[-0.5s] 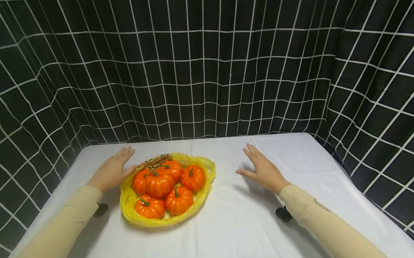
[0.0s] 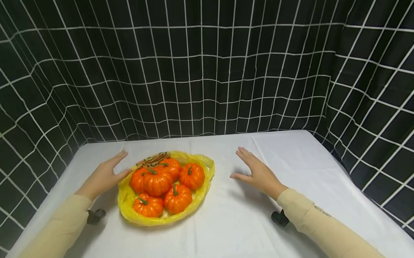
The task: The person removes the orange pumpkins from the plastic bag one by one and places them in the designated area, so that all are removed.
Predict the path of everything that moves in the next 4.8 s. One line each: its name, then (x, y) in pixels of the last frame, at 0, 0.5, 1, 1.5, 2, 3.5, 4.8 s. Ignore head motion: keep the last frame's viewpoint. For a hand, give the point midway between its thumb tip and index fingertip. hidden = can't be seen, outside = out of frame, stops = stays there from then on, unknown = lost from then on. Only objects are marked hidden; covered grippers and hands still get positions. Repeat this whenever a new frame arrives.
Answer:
left hand: (147, 158) (142, 160) (143, 163) (144, 163) stops
right hand: (241, 160) (232, 164) (225, 166) (214, 164) (207, 162) (202, 170) (203, 170)

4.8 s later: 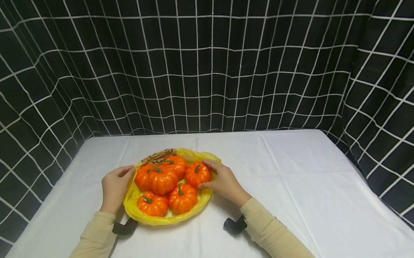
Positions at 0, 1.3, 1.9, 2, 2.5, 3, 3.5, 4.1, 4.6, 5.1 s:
small orange pumpkin: (198, 175) (220, 164) (240, 163) (242, 162) (243, 165) (242, 170) stops
right hand: (210, 169) (231, 160) (250, 159) (251, 158) (252, 161) (251, 163) (254, 164) stops

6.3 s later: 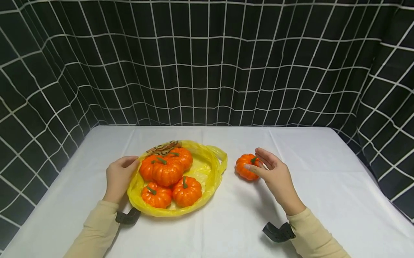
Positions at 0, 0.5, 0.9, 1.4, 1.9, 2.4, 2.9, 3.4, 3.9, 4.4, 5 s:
small orange pumpkin: (167, 171) (167, 171) (167, 171) (167, 171) (167, 171) (167, 171) (167, 171) (168, 171) (168, 169) (178, 169) (201, 174)
right hand: (257, 153) (243, 160) (229, 165) (209, 166) (194, 164) (186, 163) unknown

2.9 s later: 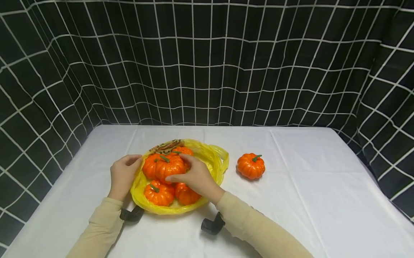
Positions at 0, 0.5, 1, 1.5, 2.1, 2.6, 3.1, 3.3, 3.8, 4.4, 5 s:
small orange pumpkin: (170, 170) (170, 169) (170, 168) (181, 167) (203, 172) (227, 175) (243, 177) (249, 179) (266, 179) (286, 170) (290, 166)

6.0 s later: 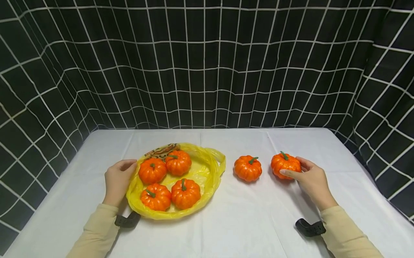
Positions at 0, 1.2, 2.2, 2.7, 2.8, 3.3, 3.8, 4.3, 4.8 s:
right hand: (290, 159) (289, 160) (291, 162) (288, 158) (282, 160) (258, 170) (242, 176) (232, 177) (222, 180)

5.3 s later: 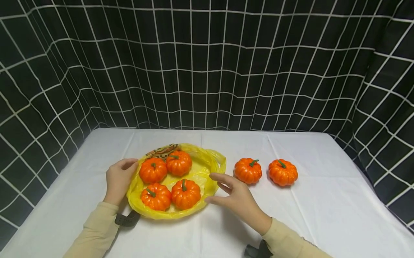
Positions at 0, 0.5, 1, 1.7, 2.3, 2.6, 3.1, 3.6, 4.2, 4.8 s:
small orange pumpkin: (186, 194) (186, 194) (186, 194) (186, 194) (186, 194) (185, 194) (186, 193) (197, 180) (230, 184) (265, 185)
right hand: (217, 181) (207, 181) (199, 183) (198, 183) (198, 185) (197, 185) (197, 183) (210, 173) (242, 177) (271, 176)

